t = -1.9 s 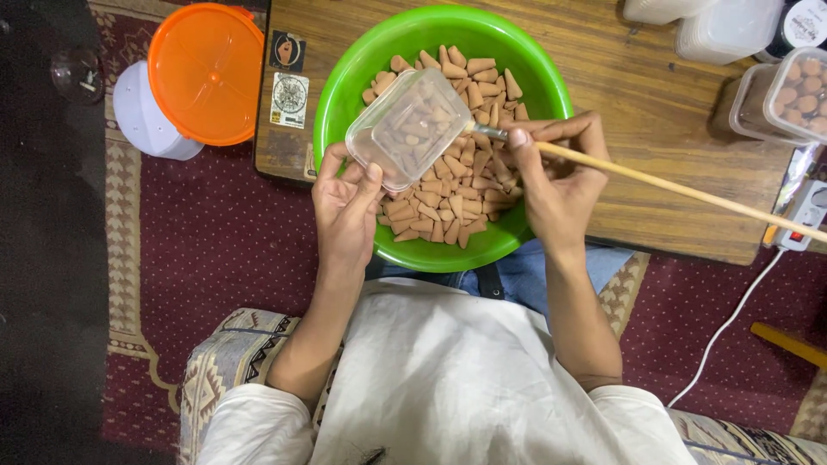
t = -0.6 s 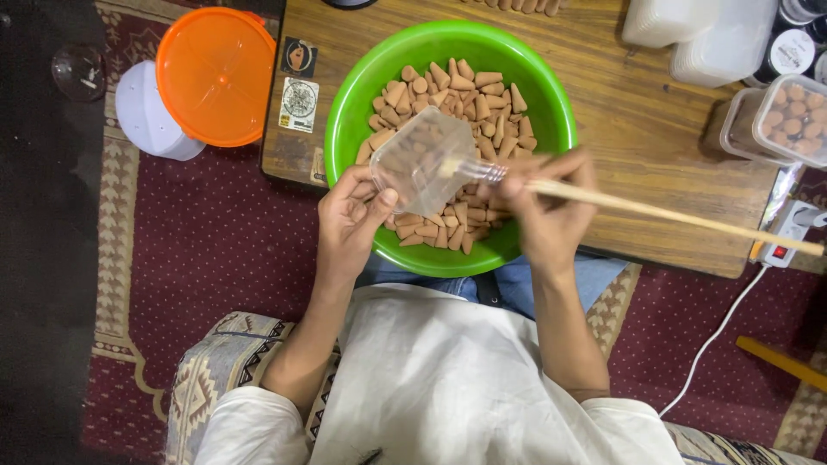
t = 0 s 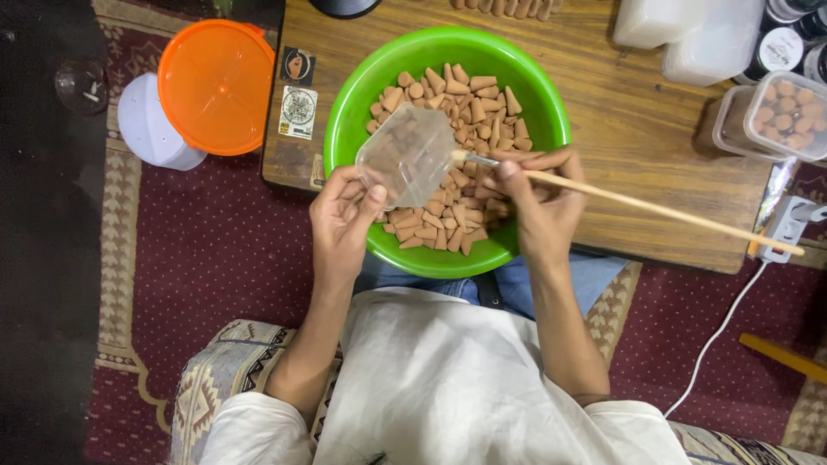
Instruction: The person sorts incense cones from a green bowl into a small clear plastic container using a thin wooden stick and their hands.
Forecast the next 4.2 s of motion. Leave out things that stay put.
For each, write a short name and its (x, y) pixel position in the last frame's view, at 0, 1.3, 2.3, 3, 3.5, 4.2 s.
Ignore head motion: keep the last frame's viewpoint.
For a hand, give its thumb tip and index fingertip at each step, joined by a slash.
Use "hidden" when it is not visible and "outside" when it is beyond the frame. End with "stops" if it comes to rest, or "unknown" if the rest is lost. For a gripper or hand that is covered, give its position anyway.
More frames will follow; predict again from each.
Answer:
small clear plastic container: (407, 156) (416, 161) (434, 178) (494, 173) (487, 181) (459, 211)
thin wooden-handled brush: (628, 201) (617, 212) (500, 100) stops
left hand: (381, 189)/(380, 175) (387, 197)/(386, 184) (388, 214)/(405, 217) (445, 193)/(461, 167) (437, 213)/(447, 131) (454, 226)/(436, 151)
right hand: (504, 165)/(525, 166) (469, 185)/(500, 184) (477, 193)/(491, 163) (538, 196)/(534, 124) (520, 219)/(515, 153) (469, 212)/(482, 174)

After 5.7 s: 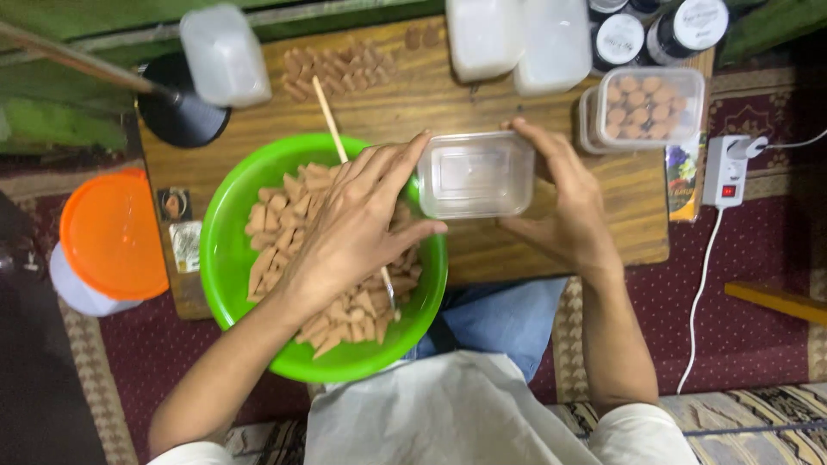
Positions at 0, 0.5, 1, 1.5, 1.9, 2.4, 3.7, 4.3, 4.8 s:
small clear plastic container: (476, 174) (466, 139) stops
left hand: (445, 229)/(426, 134) (436, 175)/(427, 100) (427, 149)/(423, 90) (341, 174)/(318, 127) (288, 265)/(302, 213) (269, 353)/(314, 269) (293, 282)/(278, 240) (359, 110)/(352, 77) (347, 61)/(360, 83)
right hand: (495, 218)/(521, 124) (488, 172)/(501, 96) (482, 174)/(498, 83) (452, 175)/(454, 117) (347, 266)/(319, 210) (259, 393)/(231, 299) (362, 317)/(341, 298) (402, 76)/(394, 57) (420, 59)/(399, 61)

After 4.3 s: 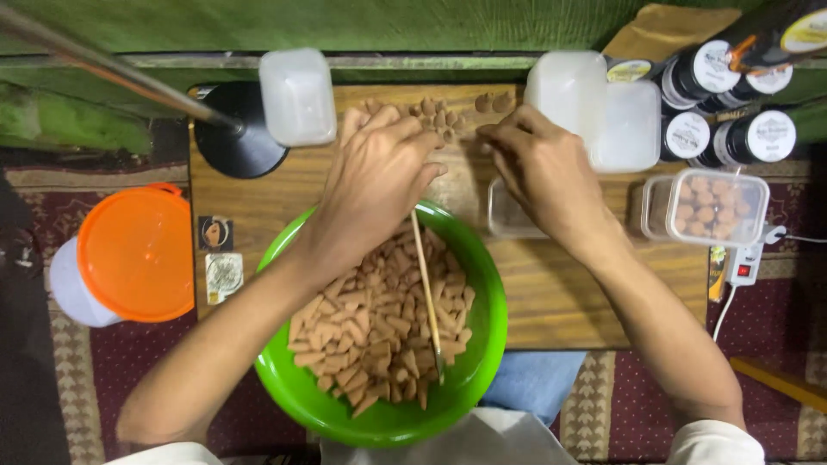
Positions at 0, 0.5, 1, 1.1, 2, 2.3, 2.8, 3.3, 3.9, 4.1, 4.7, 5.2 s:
left hand: (439, 175)/(439, 144) (421, 117)/(432, 141) (431, 126)/(448, 144) (433, 124)/(442, 145) (489, 181)/(487, 170) (489, 209)/(502, 205) (470, 190)/(492, 179) (467, 190)/(485, 187) (488, 197)/(491, 200) (486, 192)/(486, 197) (473, 190)/(495, 180) (468, 182)/(486, 163)
right hand: (487, 148)/(480, 128) (493, 125)/(470, 123) (495, 139)/(489, 123) (505, 144)/(502, 129) (516, 202)/(521, 196) (522, 205)/(524, 203) (523, 210)/(525, 216) (514, 211)/(513, 214) (523, 208)/(529, 196) (538, 193)/(539, 184) (525, 192)/(527, 189) (514, 188)/(518, 185)

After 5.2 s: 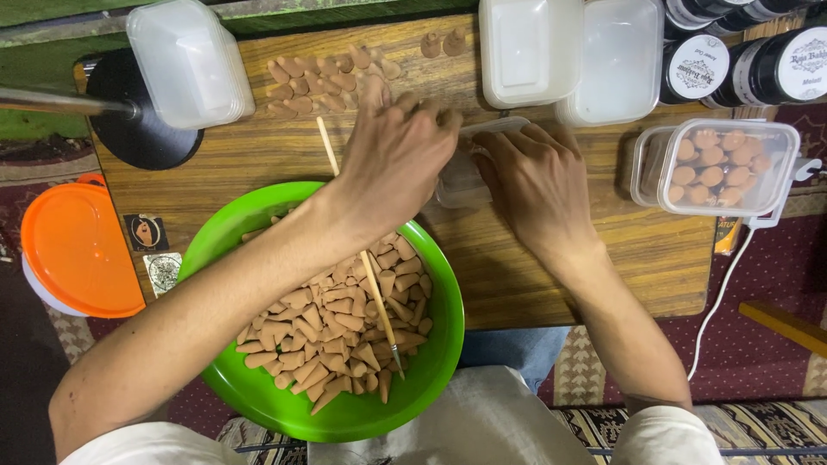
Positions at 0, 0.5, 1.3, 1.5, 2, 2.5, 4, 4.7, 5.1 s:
small clear plastic container: (482, 163) (482, 166) (488, 162) (488, 162) (488, 162) (488, 162) (449, 274) (456, 260) (455, 260)
green bowl of incense cones: (322, 311) (322, 311) (322, 311) (328, 314) (323, 296) (205, 281) (198, 294) stops
left hand: (420, 150)/(441, 125) (419, 140)/(429, 166) (364, 194)/(347, 145) (219, 293)/(193, 246) (235, 386)/(181, 356) (113, 381)/(32, 370) (436, 332)/(390, 272) (460, 301)/(412, 226) (440, 433)/(411, 324)
right hand: (475, 154)/(481, 150) (463, 161)/(485, 171) (473, 227)/(474, 203) (441, 276)/(438, 228) (439, 278)/(435, 237) (336, 263)/(339, 223) (507, 290)/(523, 258) (462, 287)/(462, 219) (463, 257)/(468, 220)

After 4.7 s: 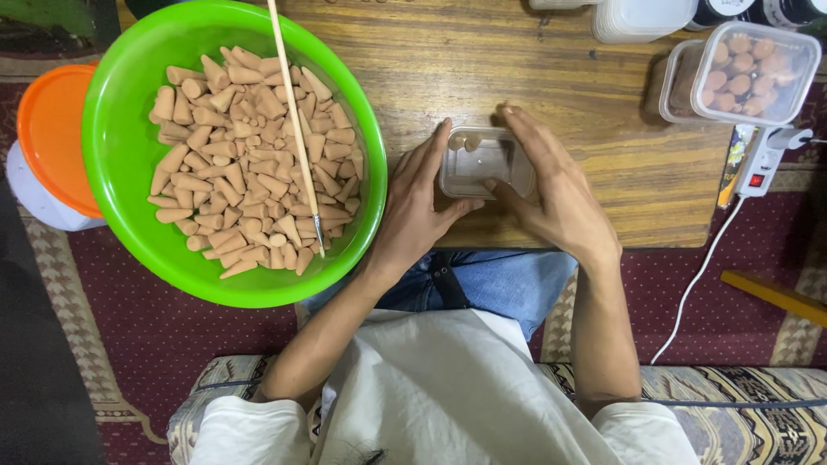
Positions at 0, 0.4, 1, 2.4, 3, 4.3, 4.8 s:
brown incense cone: hidden hidden outside outside (498, 155) (492, 132) hidden
left hand: (486, 204)/(449, 118) (480, 285)/(458, 180) outside outside (475, 138)/(466, 149) (452, 133)/(480, 99) (437, 137)/(458, 122)
right hand: (490, 188)/(500, 113) (508, 132)/(521, 85) outside (482, 6)/(479, 0) (511, 160)/(521, 155) (494, 149)/(504, 125) (497, 137)/(500, 134)

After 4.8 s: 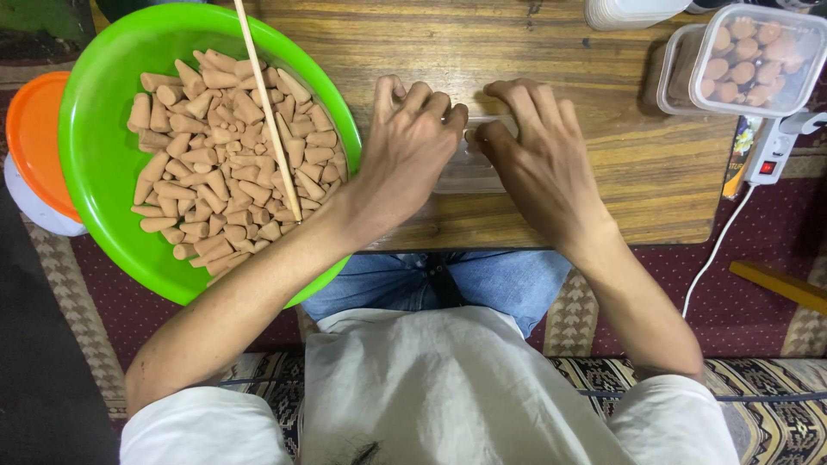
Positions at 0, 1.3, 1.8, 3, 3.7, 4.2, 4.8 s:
left hand: (427, 136)/(449, 121) (426, 134)/(435, 150) (459, 148)/(450, 96) outside (264, 1)/(278, 39) (428, 179)/(425, 179) (421, 174)/(430, 162)
right hand: (489, 136)/(492, 132) (467, 148)/(501, 144) (481, 169)/(504, 139) (366, 7)/outside (467, 109)/(468, 85) (511, 162)/(511, 144) (486, 174)/(486, 171)

